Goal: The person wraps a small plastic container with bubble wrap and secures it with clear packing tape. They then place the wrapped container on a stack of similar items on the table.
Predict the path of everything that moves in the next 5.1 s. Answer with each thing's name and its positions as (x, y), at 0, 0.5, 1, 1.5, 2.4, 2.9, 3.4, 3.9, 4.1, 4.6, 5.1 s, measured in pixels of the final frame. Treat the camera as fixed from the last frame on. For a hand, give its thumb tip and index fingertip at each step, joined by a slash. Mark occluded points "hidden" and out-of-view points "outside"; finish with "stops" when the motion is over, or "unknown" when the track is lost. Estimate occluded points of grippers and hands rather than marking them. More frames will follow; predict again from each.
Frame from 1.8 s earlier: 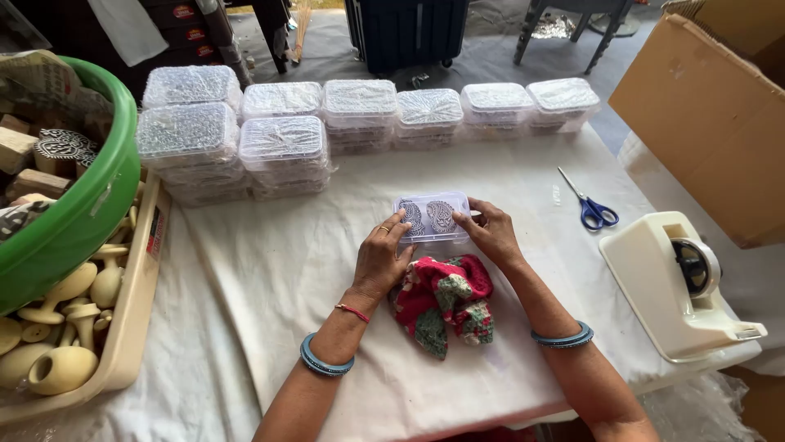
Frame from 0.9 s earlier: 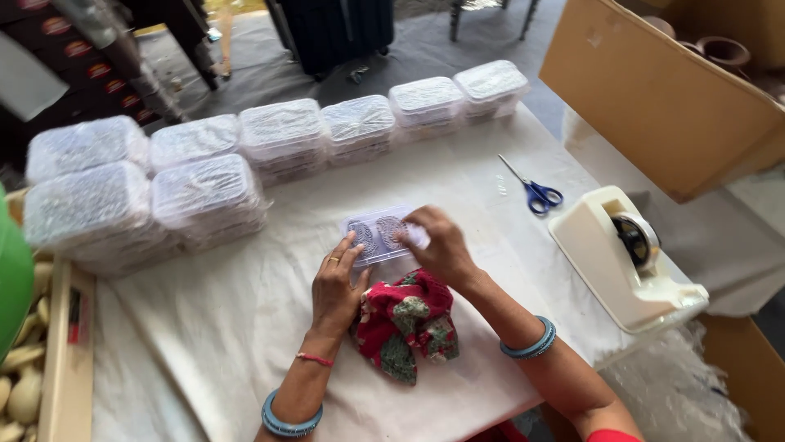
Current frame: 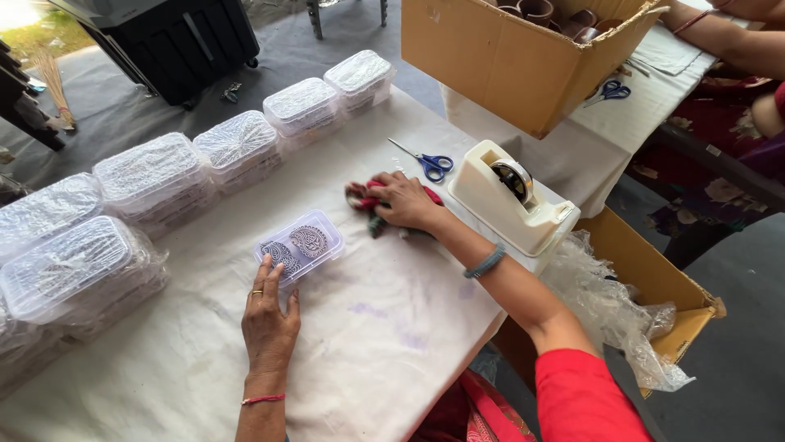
small clear plastic container with paisley blocks: (299, 249) (300, 248) (299, 244) (301, 237) (297, 235) (297, 234) (272, 245) stops
red and green crocheted cloth: (388, 204) (549, 300) (431, 229) (446, 235) stops
clear bubble wrap sheet: hidden hidden hidden (596, 310) (594, 299) (600, 274) (390, 273) (306, 283) (298, 288) (276, 302) (288, 266)
left hand: (293, 293)/(280, 265) (293, 295)/(281, 266) (282, 297)/(268, 264) (280, 294)/(264, 262) (279, 291)/(264, 263) (278, 291)/(263, 258) (279, 290)/(253, 266) (282, 297)/(271, 270) (250, 293)/(249, 287) (242, 296)/(242, 290) (245, 296)/(220, 286)
right hand: (378, 211)/(368, 197) (541, 292)/(525, 281) (454, 251)/(449, 231) (548, 303)/(565, 277) (546, 286)/(547, 281) (611, 259)/(601, 256) (406, 235)/(399, 230) (326, 243)/(319, 244) (330, 230)/(326, 227) (308, 356)/(267, 280) (337, 215)/(329, 222)

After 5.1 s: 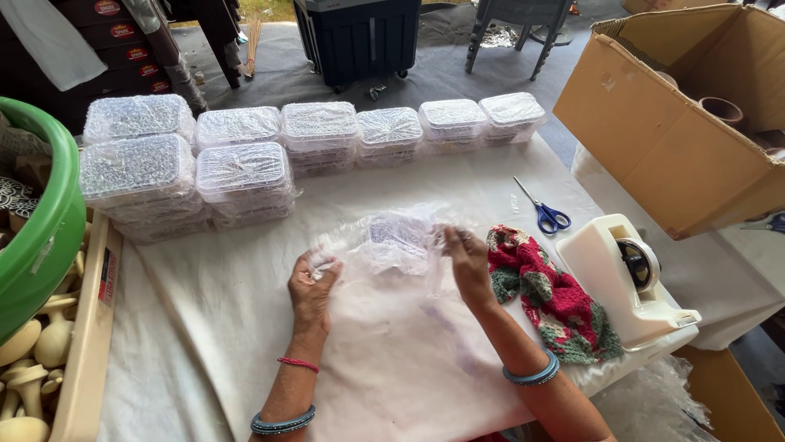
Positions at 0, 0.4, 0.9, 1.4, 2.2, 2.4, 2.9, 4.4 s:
clear bubble wrap sheet: (390, 255) (392, 261) (372, 278) (386, 280) (396, 298) (414, 280) (423, 285) (416, 261)
left hand: (340, 265)/(323, 247) (302, 259)/(302, 256) (322, 254)/(323, 267) (314, 253)/(308, 235) (343, 274)/(320, 240) (329, 262)/(314, 245) (395, 280)/(369, 281) (352, 209)/(346, 215)
right hand: (447, 229)/(435, 232) (460, 221)/(452, 229) (408, 274)/(399, 246) (420, 248)/(421, 249) (409, 265)/(405, 254) (440, 239)/(432, 235) (439, 240)/(434, 236) (474, 220)/(477, 218)

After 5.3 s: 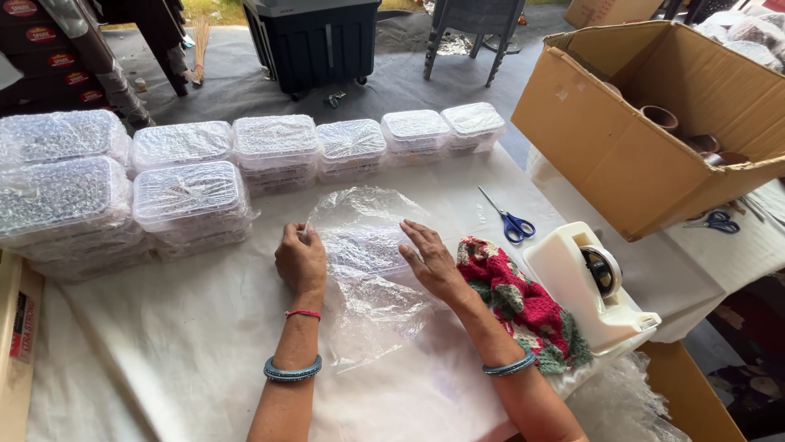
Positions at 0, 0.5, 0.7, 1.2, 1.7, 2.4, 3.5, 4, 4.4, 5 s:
small clear plastic container with paisley blocks: (364, 250) (364, 250) (364, 250) (364, 250) (364, 250) (367, 256) (378, 256) (372, 254) (375, 262) (361, 263)
clear bubble wrap sheet: (370, 273) (389, 281) (384, 285) (381, 286) (373, 289) (374, 290) (381, 272) (379, 278) (377, 260) (354, 256)
left hand: (310, 226)/(304, 228) (392, 272)/(369, 227) (380, 297)/(359, 223) (337, 239)/(332, 220) (390, 273)/(373, 229) (346, 310)/(319, 254) (372, 287)/(359, 225) (366, 287)/(342, 215) (316, 247)/(333, 239) (327, 278)/(315, 268)
right hand: (400, 248)/(402, 223) (424, 236)/(431, 220) (425, 250)/(429, 227) (414, 244)/(421, 221) (392, 258)/(395, 229) (383, 290)/(395, 229) (387, 288)/(400, 225) (391, 276)/(402, 225) (416, 234)/(429, 253) (426, 229)/(427, 217)

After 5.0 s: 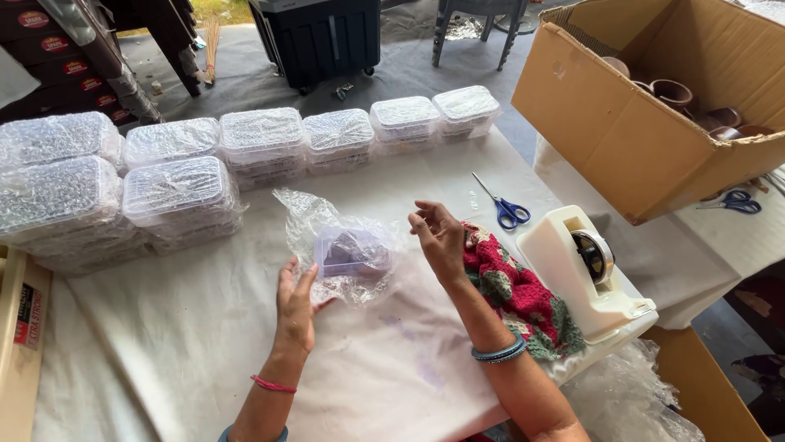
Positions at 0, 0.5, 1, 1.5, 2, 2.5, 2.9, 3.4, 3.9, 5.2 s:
small clear plastic container with paisley blocks: (352, 253) (349, 247) (359, 249) (352, 238) (344, 239) (348, 239) (358, 235) (352, 239) stops
clear bubble wrap sheet: (341, 246) (338, 235) (345, 230) (341, 226) (330, 226) (339, 230) (342, 234) stops
left hand: (313, 267)/(303, 258) (358, 310)/(357, 263) (345, 246)/(340, 244) (364, 276)/(364, 254) (374, 284)/(370, 247) (373, 284)/(373, 247) (374, 280)/(373, 246) (368, 276)/(373, 249) (365, 278)/(369, 258) (367, 276)/(369, 258)
right hand: (411, 216)/(414, 205) (379, 257)/(386, 229) (368, 276)/(370, 238) (376, 258)/(375, 231) (369, 238)/(364, 220) (384, 201)/(395, 181) (380, 231)/(388, 203) (386, 245)/(382, 237) (386, 258)/(383, 255) (351, 237)/(355, 235)

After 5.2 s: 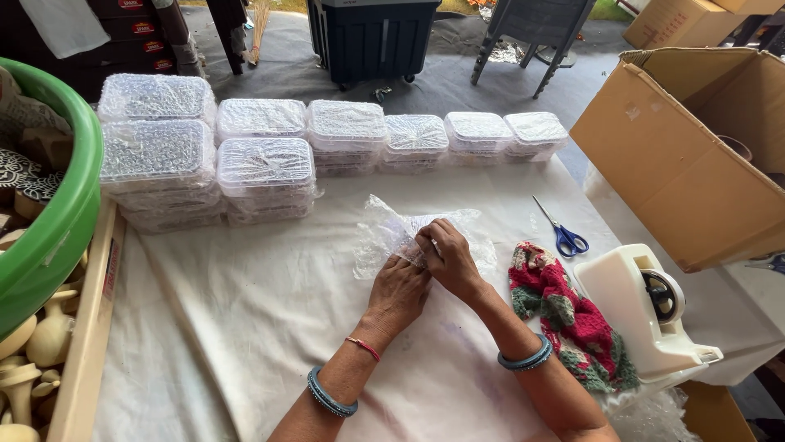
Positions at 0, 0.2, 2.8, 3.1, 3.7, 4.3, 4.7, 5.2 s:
left hand: (428, 279)/(431, 262) (423, 282)/(418, 285) unknown
right hand: (419, 238)/(423, 237) (415, 245)/(417, 245) (440, 242)/(443, 234) (439, 245)/(442, 233) (442, 247)/(445, 236) (456, 247)/(458, 229) (441, 248)/(443, 227) (444, 250)/(441, 243)

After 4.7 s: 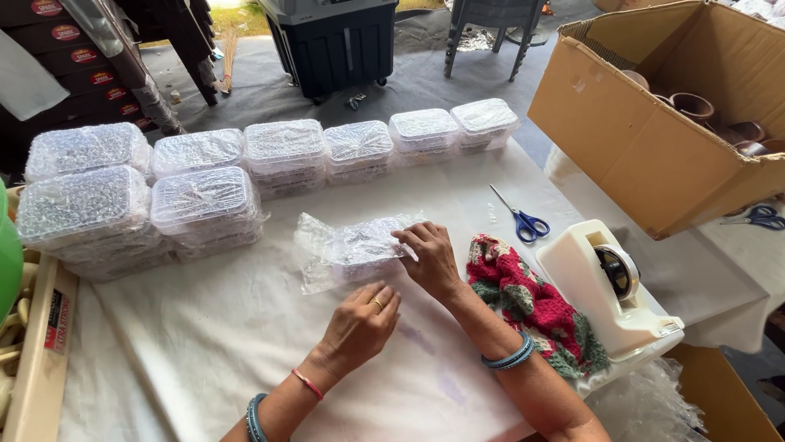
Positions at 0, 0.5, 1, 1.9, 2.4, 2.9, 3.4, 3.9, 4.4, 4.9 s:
left hand: (392, 308)/(392, 293) (391, 291)/(381, 259) (386, 289)/(384, 261) (383, 287)/(388, 253) (382, 285)/(387, 253) (383, 284)/(388, 253) (380, 285)/(385, 254) (334, 232)/(329, 219) (360, 261)/(341, 233) (327, 251)/(324, 247)
right hand: (395, 252)/(393, 231) (396, 254)/(392, 248) (384, 258)/(381, 231) (395, 227)/(395, 221) (389, 236)/(377, 213) (401, 243)/(386, 232) (394, 242)/(385, 225) (391, 243)/(386, 226) stops

